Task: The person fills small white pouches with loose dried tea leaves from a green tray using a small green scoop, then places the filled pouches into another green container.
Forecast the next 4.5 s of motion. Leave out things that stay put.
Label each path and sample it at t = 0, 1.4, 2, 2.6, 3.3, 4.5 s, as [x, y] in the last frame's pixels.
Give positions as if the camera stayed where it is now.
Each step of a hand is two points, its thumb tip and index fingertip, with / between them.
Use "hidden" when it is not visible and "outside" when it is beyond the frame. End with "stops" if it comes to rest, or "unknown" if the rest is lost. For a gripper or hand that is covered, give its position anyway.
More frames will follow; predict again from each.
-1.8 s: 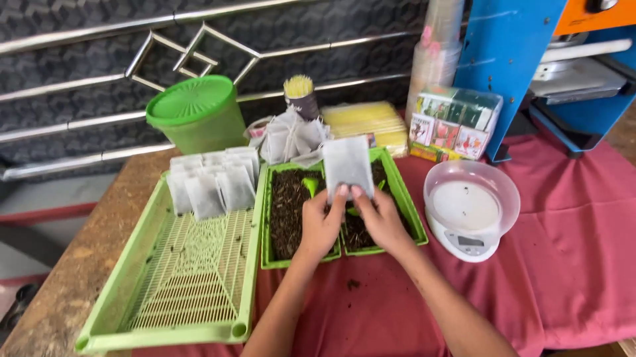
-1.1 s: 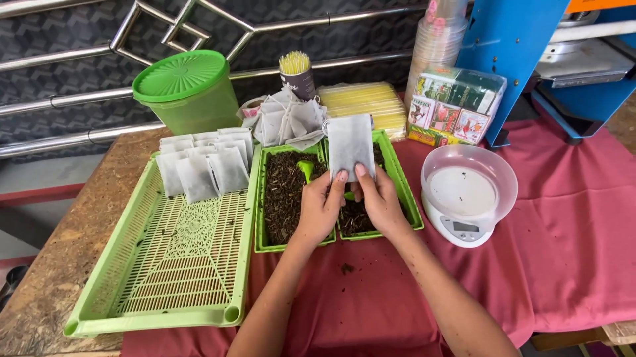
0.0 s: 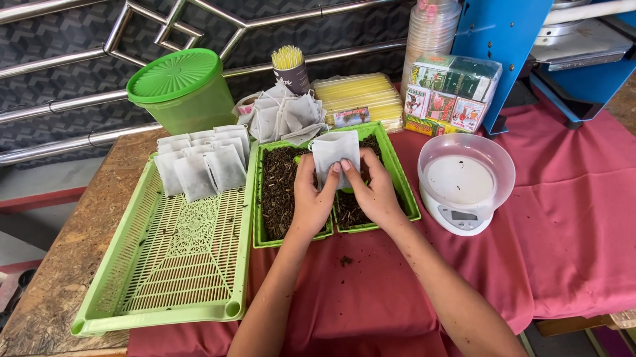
filled white tea pouch: [336, 158] [338, 140] [339, 134] [336, 133] [336, 135] [334, 147]

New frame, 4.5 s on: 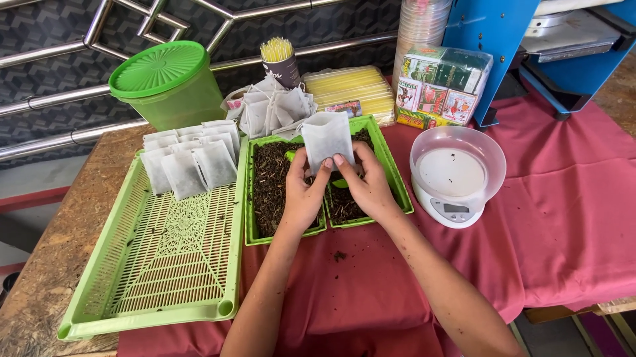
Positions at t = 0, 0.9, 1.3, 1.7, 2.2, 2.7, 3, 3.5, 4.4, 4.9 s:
right hand: [339, 153]/[337, 154] [330, 158]/[328, 161] [338, 156]/[334, 159] [341, 154]/[339, 159] [345, 150]/[340, 154] [341, 154]/[338, 157] [341, 154]/[337, 159] [335, 158]/[331, 154] [337, 159]/[333, 158] [330, 164]/[326, 153]

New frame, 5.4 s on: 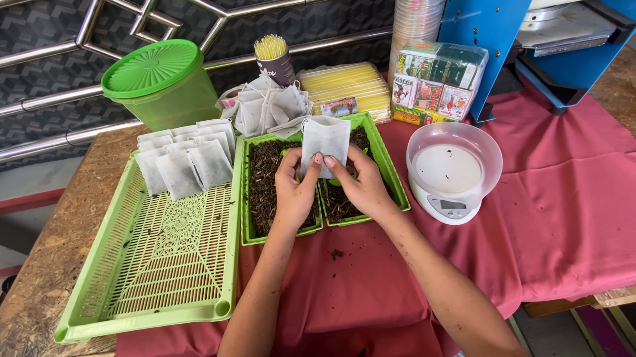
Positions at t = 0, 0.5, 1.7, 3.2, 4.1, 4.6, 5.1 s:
filled white tea pouch: [325, 146] [326, 146] [309, 148] [304, 166] [319, 166] [329, 170] [310, 168]
left hand: [317, 155]/[318, 158] [317, 156]/[320, 158] [299, 152]/[303, 153] [300, 151]/[314, 150] [320, 174]/[316, 166] [322, 173]/[319, 166] [317, 161]/[311, 162]
right hand: [330, 157]/[326, 144] [331, 158]/[326, 150] [324, 166]/[327, 155] [321, 172]/[321, 161] [325, 163]/[320, 157] [340, 151]/[336, 151] [330, 162]/[325, 154]

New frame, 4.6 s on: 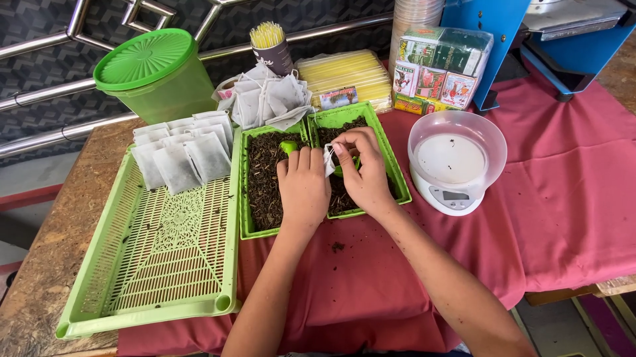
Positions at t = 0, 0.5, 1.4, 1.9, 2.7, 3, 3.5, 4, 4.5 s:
filled white tea pouch: [328, 162] [308, 161] [315, 144] [329, 146] [317, 139] [220, 166] [128, 173] [148, 169] [150, 171]
left hand: [320, 165]/[317, 158] [315, 153]/[309, 154] [299, 145]/[302, 141] [319, 149]/[318, 158] [301, 146]/[301, 150] [207, 176]/[203, 171] [120, 183]/[116, 189] [141, 177]/[143, 181] [146, 168]/[142, 175]
right hand: [339, 142]/[335, 143] [328, 153]/[323, 146] [323, 159]/[326, 148] [352, 136]/[343, 151] [329, 149]/[333, 147] [231, 155]/[232, 153] [159, 193]/[158, 191] [183, 212]/[170, 206] [189, 222]/[179, 219]

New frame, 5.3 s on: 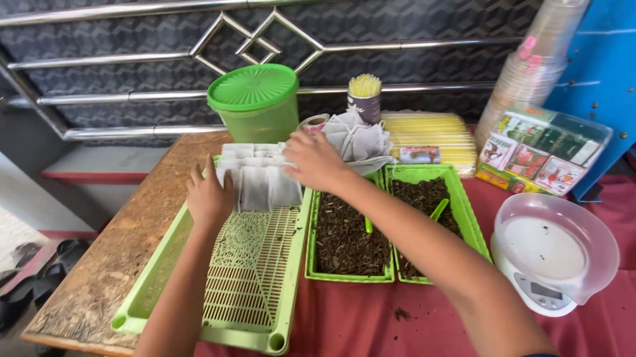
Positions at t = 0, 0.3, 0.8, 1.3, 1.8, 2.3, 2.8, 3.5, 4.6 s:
empty white drawstring pouch: hidden hidden [383, 121] [428, 164] [410, 192] [429, 190] [427, 188] [421, 207] [426, 218]
left hand: [229, 175]/[208, 156] [320, 150]/[314, 140] [365, 140]/[362, 111] [416, 147]/[413, 130] [386, 172]/[393, 172] [443, 215]/[432, 193] [423, 204]/[428, 202] [409, 201]/[413, 204] [426, 204]/[432, 198]
right hand: [284, 171]/[285, 158] [339, 153]/[357, 138] [383, 119]/[389, 120] [433, 160]/[446, 137] [435, 197]/[433, 199] [447, 192]/[447, 190] [432, 200]/[432, 191] [431, 219]/[433, 207] [434, 217]/[434, 216]

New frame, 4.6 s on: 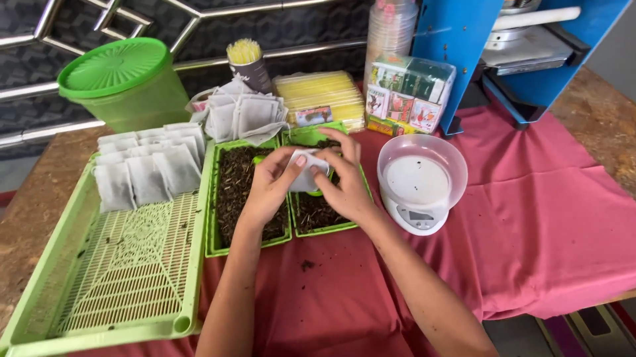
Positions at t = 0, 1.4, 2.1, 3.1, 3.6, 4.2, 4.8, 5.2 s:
empty white drawstring pouch: [307, 171] [304, 177] [312, 176] [305, 173] [310, 187] [311, 189] [293, 170] [297, 176]
left hand: [302, 157]/[310, 151] [302, 158]/[306, 145] [304, 161]/[311, 146] [295, 154]/[308, 156] [313, 172]/[313, 152] [314, 168]/[314, 165] [280, 146]/[283, 146] [295, 153]/[299, 151]
right hand: [314, 168]/[313, 167] [319, 160]/[322, 136] [330, 157]/[327, 144] [324, 163]/[321, 168] [324, 165]/[319, 170] [324, 166]/[318, 173] [326, 161]/[314, 165] [313, 165]/[310, 166]

